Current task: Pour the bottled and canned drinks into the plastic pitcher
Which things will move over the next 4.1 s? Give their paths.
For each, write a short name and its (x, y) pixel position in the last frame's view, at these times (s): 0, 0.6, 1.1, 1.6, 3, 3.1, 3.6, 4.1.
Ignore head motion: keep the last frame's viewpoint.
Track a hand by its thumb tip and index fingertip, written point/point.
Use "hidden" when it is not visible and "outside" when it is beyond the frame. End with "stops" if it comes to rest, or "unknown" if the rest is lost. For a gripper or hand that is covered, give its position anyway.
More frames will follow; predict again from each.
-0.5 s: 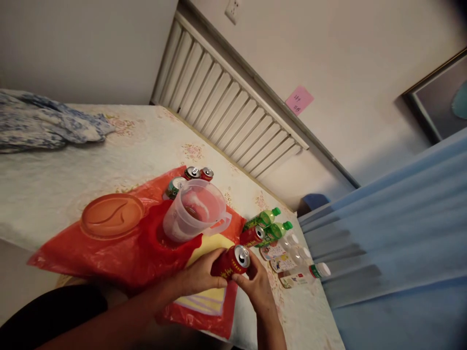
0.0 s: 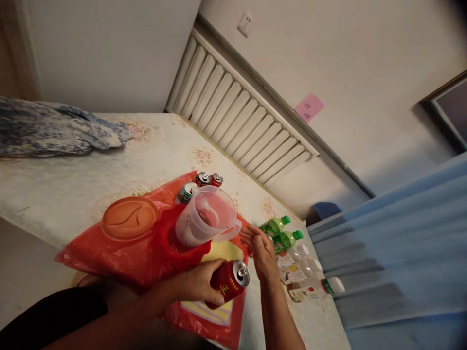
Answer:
translucent plastic pitcher: (205, 218) (205, 210) (250, 205) (261, 246) (255, 252) stops
red can with yellow lettering: (230, 280) (220, 280) (218, 252) hidden (210, 230) stops
left hand: (218, 304)/(232, 271) (209, 306)/(225, 271) (208, 273)/(222, 245) unknown
right hand: (257, 234)/(248, 227) (238, 207)/(243, 221) (289, 197)/(294, 217) (293, 223)/(297, 233) (272, 227)/(272, 221) stops

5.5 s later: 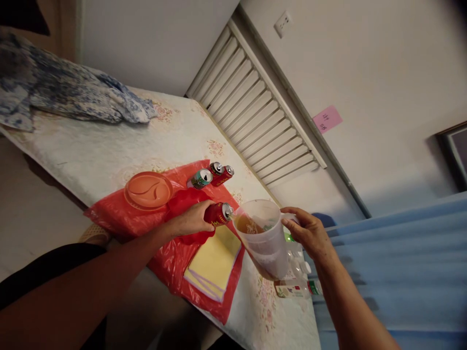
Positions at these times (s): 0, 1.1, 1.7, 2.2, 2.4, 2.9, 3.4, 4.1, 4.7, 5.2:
translucent plastic pitcher: (263, 239) (262, 240) (262, 240) (262, 240) (262, 240) (262, 241) (262, 240) (260, 239) (258, 228) (239, 195)
red can with yellow lettering: (219, 214) (218, 214) (218, 214) (218, 214) (218, 215) (218, 215) (218, 215) (218, 216) (218, 216) (220, 247)
left hand: (214, 227)/(219, 208) (214, 228)/(218, 209) (214, 228)/(218, 210) (214, 229)/(218, 210) (214, 229)/(218, 210) (214, 229)/(218, 211) (214, 229)/(218, 212) (214, 230)/(218, 212) (214, 232)/(219, 211) (206, 267)/(225, 236)
right hand: (281, 219)/(280, 214) (280, 220)/(279, 215) (280, 220)/(279, 214) (280, 220)/(278, 214) (280, 220)/(279, 214) (280, 220)/(278, 215) (280, 220)/(278, 215) (279, 222)/(277, 216) (295, 213)/(289, 210) (279, 193)/(280, 205)

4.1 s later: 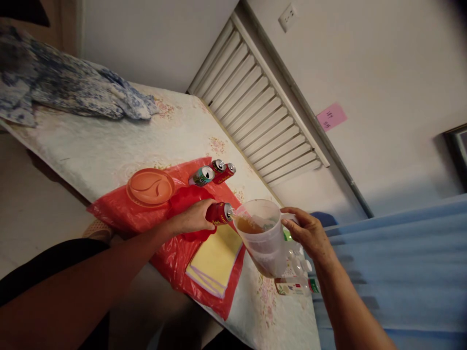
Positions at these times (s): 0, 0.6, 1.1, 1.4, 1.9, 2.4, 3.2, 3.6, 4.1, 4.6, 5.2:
translucent plastic pitcher: (263, 237) (261, 226) (242, 192) (221, 189) (218, 199) (221, 196) stops
red can with yellow lettering: (220, 213) (221, 213) (222, 239) (224, 248) (236, 245) (250, 244) (276, 258) (278, 254) (277, 253) (278, 250) (279, 249)
left hand: (215, 227)/(219, 209) (215, 229)/(221, 208) (208, 264)/(226, 234) (206, 277)/(226, 248) (214, 271)/(230, 246) (225, 263)/(236, 243) (229, 267)/(237, 248) (232, 269)/(240, 254) (230, 271)/(237, 256) (227, 269)/(235, 256) (227, 269)/(233, 255)
right hand: (281, 220)/(280, 214) (298, 212)/(291, 208) (282, 191)/(282, 203) (257, 191)/(256, 202) (257, 213)/(252, 209) (228, 263)/(237, 243) (261, 262)/(267, 260) (266, 256)/(271, 256) (258, 256)/(263, 257) (259, 255)/(265, 254) (261, 253)/(267, 253)

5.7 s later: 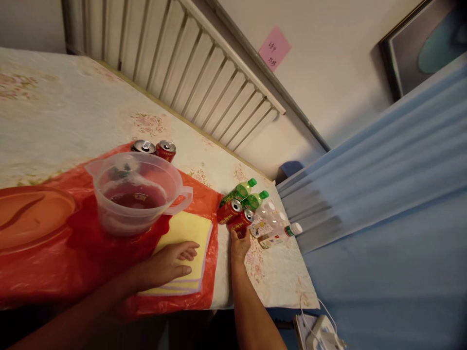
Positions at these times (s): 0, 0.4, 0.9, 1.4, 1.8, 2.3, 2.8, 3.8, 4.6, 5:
red can with yellow lettering: (241, 222) (241, 222) (241, 221) (242, 221) (241, 221) (225, 231) stops
red cola can: (165, 152) (165, 152) (165, 152) (165, 152) (165, 152) (165, 152) (165, 152) (191, 166) (195, 241) (187, 244)
left hand: (188, 270)/(197, 247) (189, 269)/(198, 247) (190, 269)/(199, 248) (190, 269)/(199, 248) (189, 269)/(199, 248) (189, 271)/(200, 251) (183, 278)/(197, 254) (181, 276)/(193, 252) (188, 264)/(192, 227) (182, 265)/(189, 231)
right hand: (235, 229)/(241, 224) (235, 229)/(241, 225) (234, 229)/(240, 224) (234, 230)/(240, 224) (234, 230)/(240, 225) (238, 231)/(244, 228) (218, 192)/(221, 186) (191, 169)/(192, 152) (199, 249)/(204, 217) (185, 254)/(197, 222)

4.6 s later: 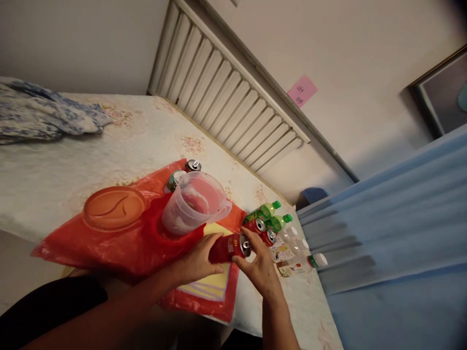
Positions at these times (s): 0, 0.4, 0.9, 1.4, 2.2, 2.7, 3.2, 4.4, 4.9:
translucent plastic pitcher: (193, 204) (193, 204) (193, 204) (193, 204) (205, 197) (253, 205) (251, 238) (243, 232) (242, 231)
red cola can: (230, 248) (224, 249) (222, 250) (220, 256) (216, 260) (208, 234) (198, 216) stops
left hand: (222, 268)/(225, 235) (218, 267)/(225, 238) (216, 268)/(224, 237) (213, 279)/(223, 245) (202, 290)/(219, 253) (201, 255)/(212, 226) (195, 233)/(197, 209) stops
right hand: (235, 255)/(240, 228) (226, 256)/(235, 231) (235, 247)/(232, 236) (245, 230)/(243, 221) (236, 190)/(242, 204) (289, 192)/(298, 211) (280, 217)/(286, 227) (262, 209)/(262, 204) unknown

